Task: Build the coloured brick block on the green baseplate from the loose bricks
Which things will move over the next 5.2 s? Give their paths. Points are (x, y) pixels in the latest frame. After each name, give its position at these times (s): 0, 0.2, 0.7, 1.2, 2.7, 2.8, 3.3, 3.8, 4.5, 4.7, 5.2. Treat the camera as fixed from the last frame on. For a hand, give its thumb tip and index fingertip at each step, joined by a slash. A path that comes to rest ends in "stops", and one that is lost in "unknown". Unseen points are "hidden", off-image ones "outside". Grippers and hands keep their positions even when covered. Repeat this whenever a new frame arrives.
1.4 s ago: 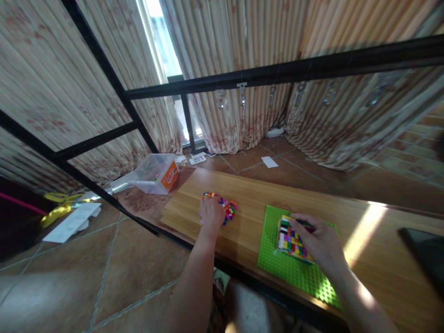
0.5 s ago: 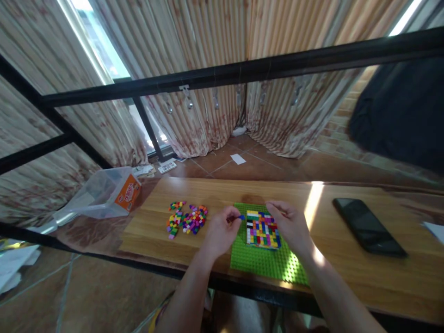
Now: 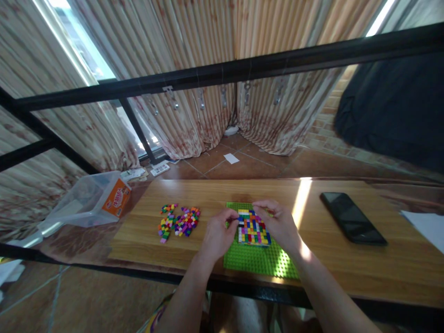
small green brick: hidden hidden hidden hidden hidden hidden (216, 219) (235, 222) (229, 222) (231, 224) (235, 225)
small pink brick: hidden hidden hidden hidden hidden hidden (210, 222) (230, 223) (224, 223) (226, 225) hidden
left hand: (236, 222)/(241, 221) (236, 221)/(242, 221) (237, 221)/(241, 219) (239, 217)/(240, 218) (165, 243)/(165, 239) (164, 242)/(165, 239) (216, 225)/(213, 222) (239, 226)/(235, 223) (230, 227)/(233, 222) (231, 229)/(236, 224) (236, 231)/(243, 221)
right hand: (255, 207)/(252, 206) (249, 211)/(247, 209) (245, 215)/(243, 211) (245, 216)/(243, 211) (257, 209)/(256, 206) (257, 209)/(256, 206) (239, 219)/(236, 214) (237, 225)/(234, 225) (257, 214)/(251, 210) (256, 217)/(251, 214) (248, 220)/(247, 217)

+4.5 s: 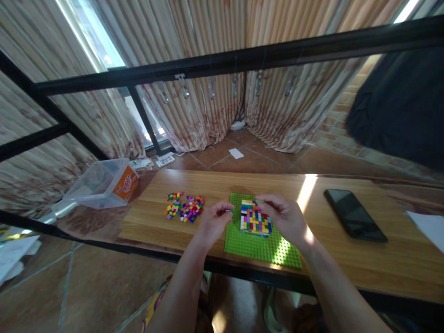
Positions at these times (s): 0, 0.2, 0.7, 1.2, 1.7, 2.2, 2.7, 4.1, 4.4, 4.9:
small green brick: (232, 211) (233, 213) (238, 214) (239, 215) (239, 214) hidden hidden (249, 205) (250, 206) (252, 201)
small pink brick: (228, 211) (229, 213) hidden hidden hidden hidden hidden hidden hidden (249, 212)
left hand: (233, 215)/(236, 211) (233, 217)/(238, 213) (238, 220)/(245, 211) (238, 221)/(247, 212) (238, 222)/(246, 213) (238, 221)/(245, 211) (239, 222)/(247, 214) (251, 209)/(250, 207) stops
right hand: (259, 204)/(254, 200) (259, 207)/(254, 205) (251, 210)/(249, 207) (251, 208)/(250, 205) (252, 210)/(250, 209) (250, 207)/(254, 200) (249, 207)/(253, 198) (249, 209)/(248, 206) (254, 208)/(252, 205) (254, 202)/(254, 199)

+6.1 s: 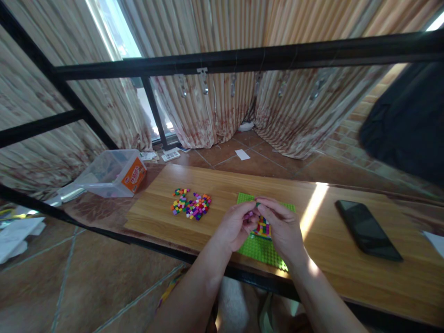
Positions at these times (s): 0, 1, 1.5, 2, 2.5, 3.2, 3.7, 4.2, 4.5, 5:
right hand: (259, 208)/(258, 201) (269, 207)/(267, 206) (264, 212)/(263, 210) (264, 211)/(263, 209) (261, 211)/(263, 210) (258, 215)/(255, 206) (274, 209)/(272, 207) (275, 212)/(273, 210) (275, 211)/(272, 209) (264, 211)/(266, 209)

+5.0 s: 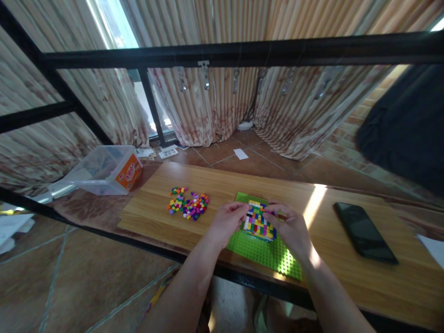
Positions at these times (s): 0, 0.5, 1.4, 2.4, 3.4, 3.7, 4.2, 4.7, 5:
small pink brick: hidden hidden (248, 224) hidden hidden hidden (238, 220) hidden hidden
left hand: (253, 206)/(251, 214) (258, 209)/(257, 218) (240, 192)/(258, 204) (250, 205)/(250, 208) (250, 206)/(250, 210) (250, 205)/(251, 210) (240, 193)/(250, 203) (240, 190)/(258, 198) (243, 191)/(263, 198)
right hand: (263, 212)/(264, 210) (262, 211)/(265, 208) (252, 217)/(246, 213) (268, 215)/(270, 214) (269, 209)/(270, 206) (266, 209)/(267, 206) (267, 209)/(267, 205) (250, 222)/(243, 218) (253, 220)/(248, 218)

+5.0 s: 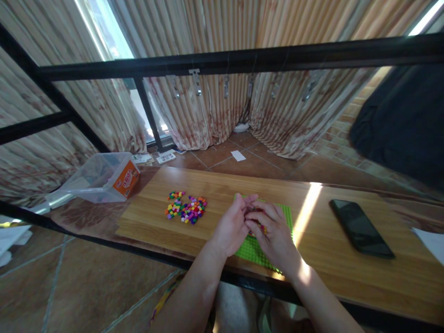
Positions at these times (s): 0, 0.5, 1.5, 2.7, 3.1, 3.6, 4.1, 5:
pile of loose coloured bricks: (186, 207) (186, 207) (186, 207) (186, 207) (186, 207) (186, 207) (186, 207) (194, 212)
left hand: (238, 192)/(258, 199) (246, 195)/(254, 199) (250, 216)/(251, 213) (249, 220)/(251, 214) (250, 222)/(251, 216) (252, 221)/(251, 216) (213, 203)/(215, 199) (190, 198)/(197, 197)
right hand: (249, 221)/(245, 219) (272, 211)/(268, 209) (270, 216)/(264, 216) (265, 209)/(266, 205) (264, 208)/(263, 204) (272, 203)/(266, 205) unknown

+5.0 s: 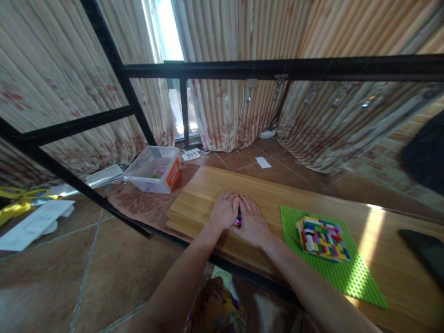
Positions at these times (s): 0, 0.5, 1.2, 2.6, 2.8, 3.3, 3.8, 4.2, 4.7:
pile of loose coloured bricks: (237, 214) (258, 229) (257, 222) stops
small magenta brick: hidden hidden hidden hidden hidden hidden hidden (267, 232) (289, 230)
left hand: (239, 199)/(242, 199) (259, 210)/(264, 210) (234, 288)/(234, 268) (251, 237)/(250, 224) (247, 240)/(248, 226) (250, 243)/(256, 226) (252, 244)/(257, 226) (265, 240)/(262, 222) (295, 232)/(290, 230)
right hand: (228, 225)/(236, 199) (246, 239)/(253, 212) (286, 266)/(279, 252) (275, 241)/(268, 229) (273, 242)/(265, 237) (269, 245)/(262, 239) (263, 234)/(254, 231) (272, 228)/(265, 226) (295, 236)/(288, 229)

